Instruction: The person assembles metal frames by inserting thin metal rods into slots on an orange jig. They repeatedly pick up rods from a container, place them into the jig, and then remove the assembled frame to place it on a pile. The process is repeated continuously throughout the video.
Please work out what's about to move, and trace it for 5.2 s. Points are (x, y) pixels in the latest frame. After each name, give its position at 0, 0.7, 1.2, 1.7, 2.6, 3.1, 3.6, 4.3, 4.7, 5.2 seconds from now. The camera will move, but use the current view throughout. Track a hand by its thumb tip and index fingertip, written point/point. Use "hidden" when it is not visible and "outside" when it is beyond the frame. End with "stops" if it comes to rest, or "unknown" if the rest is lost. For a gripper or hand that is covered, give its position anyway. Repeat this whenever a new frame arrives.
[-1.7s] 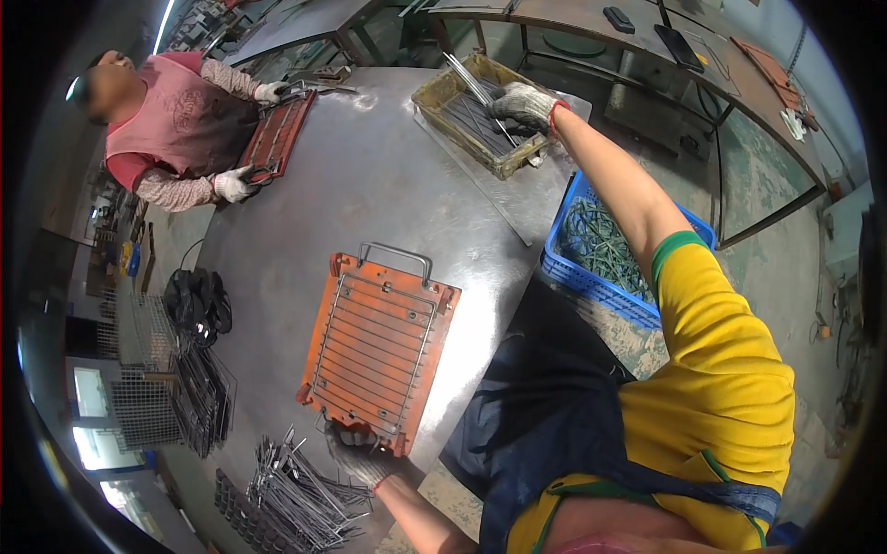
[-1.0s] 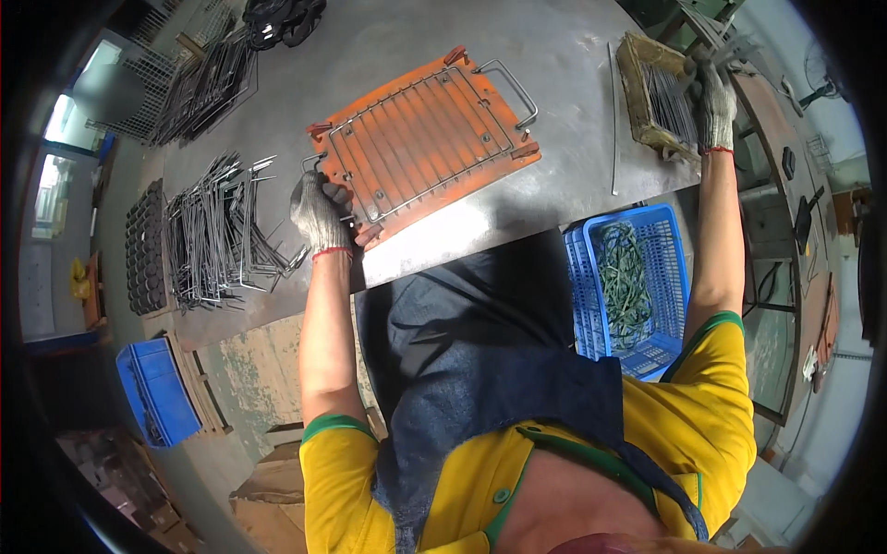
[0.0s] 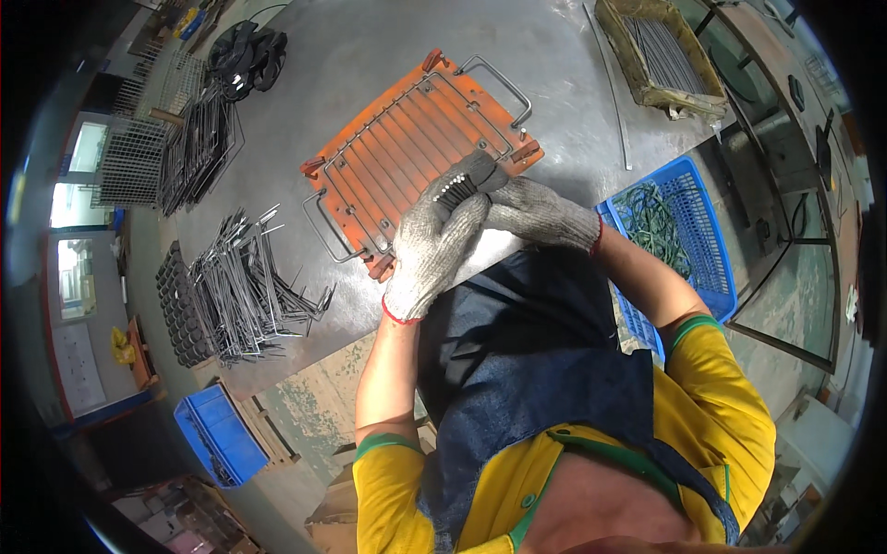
bundle of thin metal rods: (462, 194) (471, 200) (438, 125) (443, 123) (432, 151) (429, 157) (421, 162) (414, 165) (412, 168) hidden
left hand: (480, 199)/(479, 169) (495, 205)/(491, 196) (437, 114)/(454, 116) (442, 114)/(423, 99) (454, 152)/(446, 125) (485, 144)/(476, 104) (411, 176)/(399, 145) (397, 196)/(377, 162) (393, 197)/(371, 163) (348, 124)/(334, 137)
right hand: (481, 223)/(460, 197) (488, 229)/(474, 212) (471, 187)/(455, 177) (457, 166)/(453, 160) (508, 105)/(514, 82) (511, 102)/(515, 82) (513, 96)/(515, 81) (517, 93)/(521, 80) stops

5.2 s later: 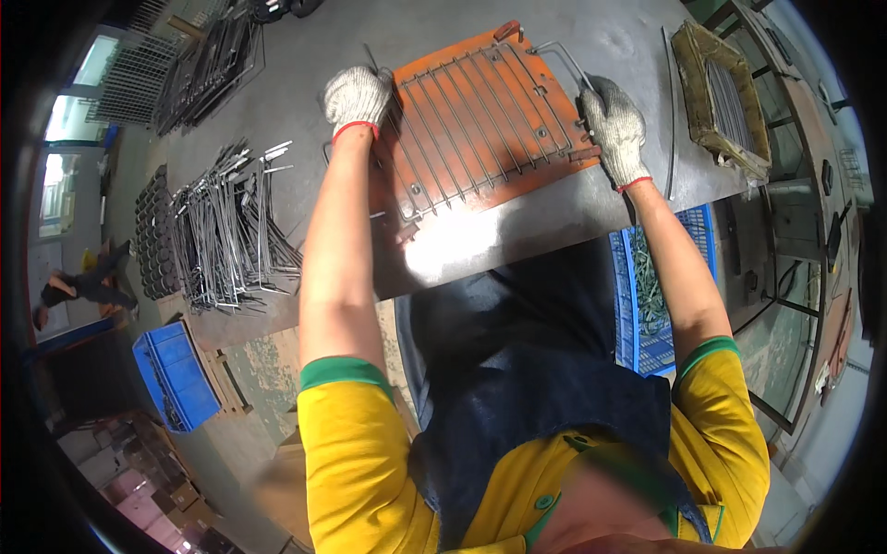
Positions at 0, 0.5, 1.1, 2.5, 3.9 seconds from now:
single thin metal rod: (374, 69) (529, 43) (726, 98) hidden hidden
left hand: (392, 71)/(370, 82) (521, 76)/(503, 78) (476, 180)/(462, 137) (460, 100)/(473, 107) (285, 158)/(273, 156)
right hand: (586, 95)/(587, 84) (523, 111)/(512, 105) (725, 90)/(735, 94) (532, 193)/(521, 164) (603, 142)/(604, 120)

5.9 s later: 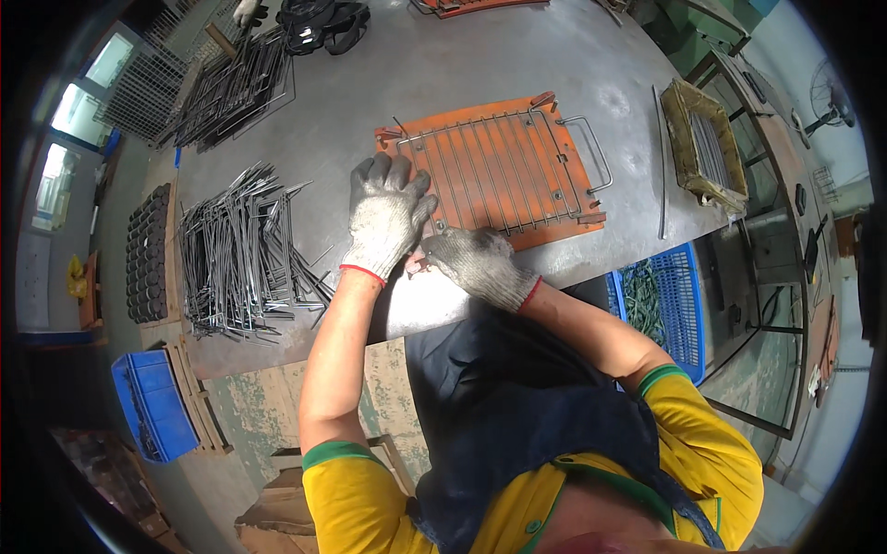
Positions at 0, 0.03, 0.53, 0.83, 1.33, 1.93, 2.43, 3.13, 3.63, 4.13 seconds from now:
orange jig with wire frame: (492, 177) (492, 177) (492, 177) (492, 177) (508, 174) (498, 177) (499, 162) (458, 139) stops
bent metal wire: (414, 173) (414, 173) (411, 190) (408, 202) (416, 199) stops
left hand: (430, 199)/(423, 176) (428, 200)/(422, 177) (426, 194)/(422, 176) (423, 197)/(418, 179) (381, 190)/(373, 179) (374, 205)/(367, 193) (375, 208)/(370, 195) (379, 210)/(377, 197) stops
right hand: (432, 258)/(431, 253) (430, 260)/(429, 253) (429, 254)/(421, 236) (572, 174)/(569, 150) (607, 162)/(606, 162) (608, 162)/(608, 161) (601, 122)/(603, 130) (399, 88)/(399, 82) (512, 43)/(517, 45) (448, 62)/(445, 61)

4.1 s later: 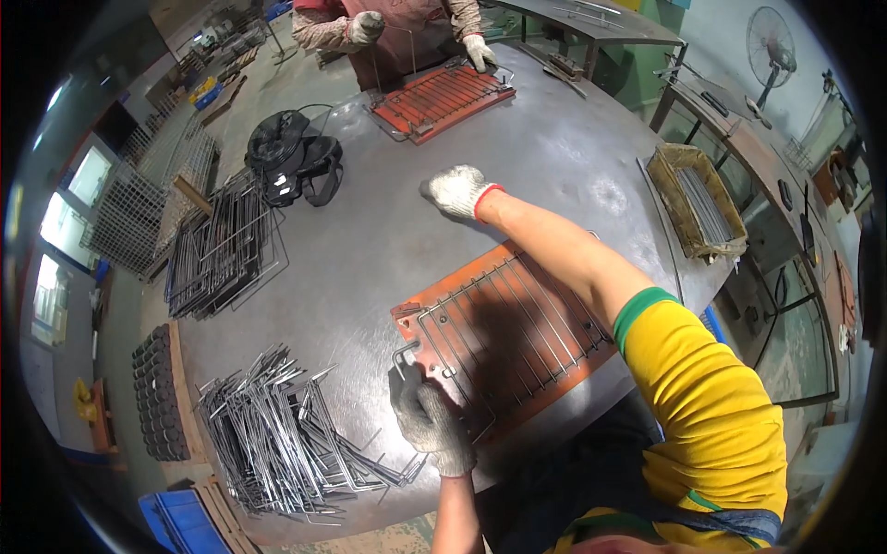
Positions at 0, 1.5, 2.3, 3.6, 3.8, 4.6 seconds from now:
orange jig with wire frame: (506, 337) (582, 374) (610, 213) (658, 104) stops
orange jig with wire frame: (441, 101) (441, 101) (441, 101) (458, 323) (472, 335) (495, 317)
left hand: (422, 391)/(416, 371) (430, 391)/(437, 393) (594, 250)/(590, 251) (427, 419)/(438, 419) (432, 413)/(437, 417) (453, 396)/(466, 407)
right hand: (439, 197)/(435, 195) (642, 311)/(638, 300) (643, 312)/(640, 299) (660, 261)/(654, 242) (681, 196)/(689, 198) (671, 196)/(670, 197)

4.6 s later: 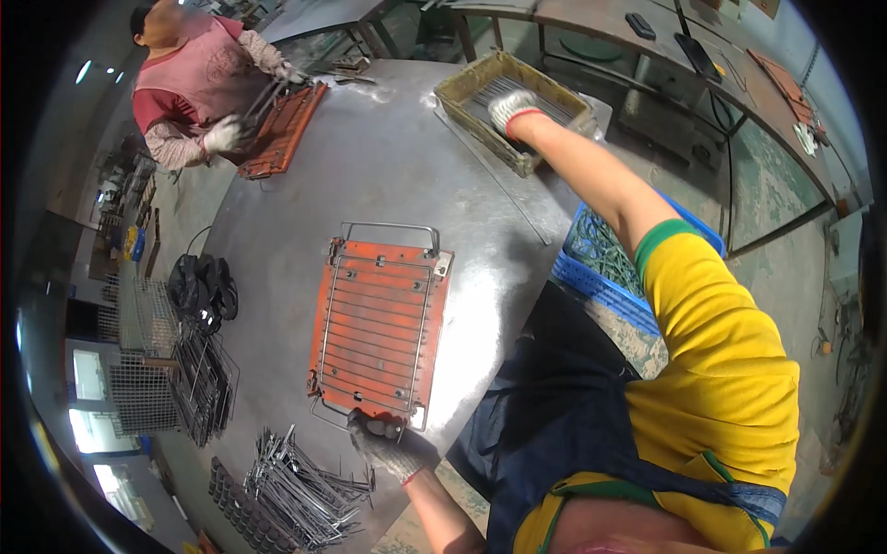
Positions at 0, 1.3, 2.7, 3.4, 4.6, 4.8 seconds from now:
orange jig with wire frame: (380, 331) (389, 317) (378, 329) (378, 329) (391, 319) (392, 315)
bundle of thin metal rods: (510, 105) (464, 156) (430, 336) (393, 304) (391, 314) (389, 316)
left hand: (353, 417)/(367, 422) (330, 415)/(324, 413) (435, 362)/(425, 337) (377, 293)/(392, 289) (421, 296)/(400, 269) (409, 324)/(389, 299)
right hand: (500, 115)/(503, 114) (447, 158)/(444, 169) (450, 365)/(435, 359) (422, 341)/(422, 342) (441, 241)/(433, 222) (453, 248)/(441, 233)

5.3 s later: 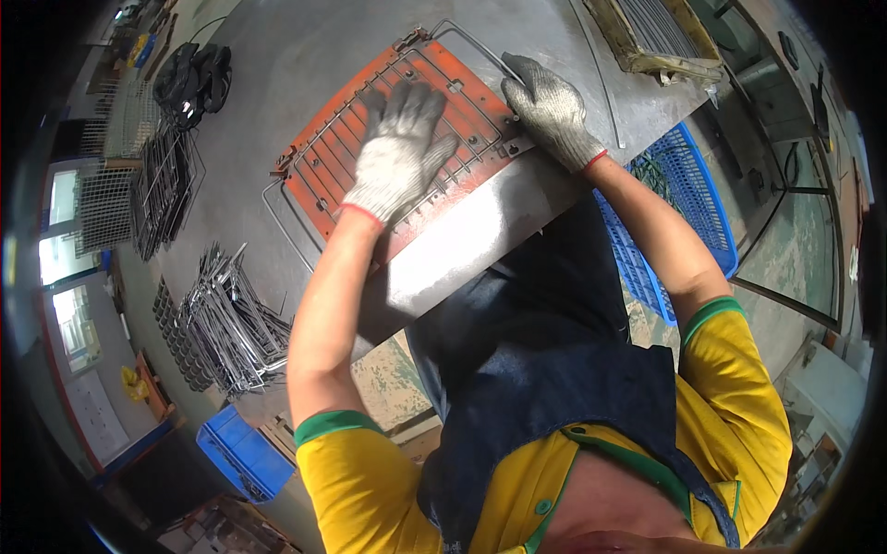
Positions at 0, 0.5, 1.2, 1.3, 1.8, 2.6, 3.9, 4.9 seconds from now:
orange jig with wire frame: (402, 145) (399, 148) (397, 146) (396, 146) (395, 147) (405, 138) (373, 164) (373, 164)
bent metal wire: hidden hidden hidden hidden hidden (235, 272) (323, 226) (339, 204)
left hand: (452, 138)/(437, 94) (410, 157)/(392, 115) (382, 187)/(355, 146) (382, 187)/(355, 147) (429, 198)/(391, 151) (250, 282)/(244, 284) (305, 210)/(284, 190) (341, 164)/(328, 149)
right hand: (510, 91)/(505, 67) (510, 80)/(510, 55) (514, 78)/(512, 56) (515, 78)/(513, 56) (517, 76)/(516, 55) (526, 75)/(521, 57) (437, 142)/(437, 131) (415, 158)/(392, 139)

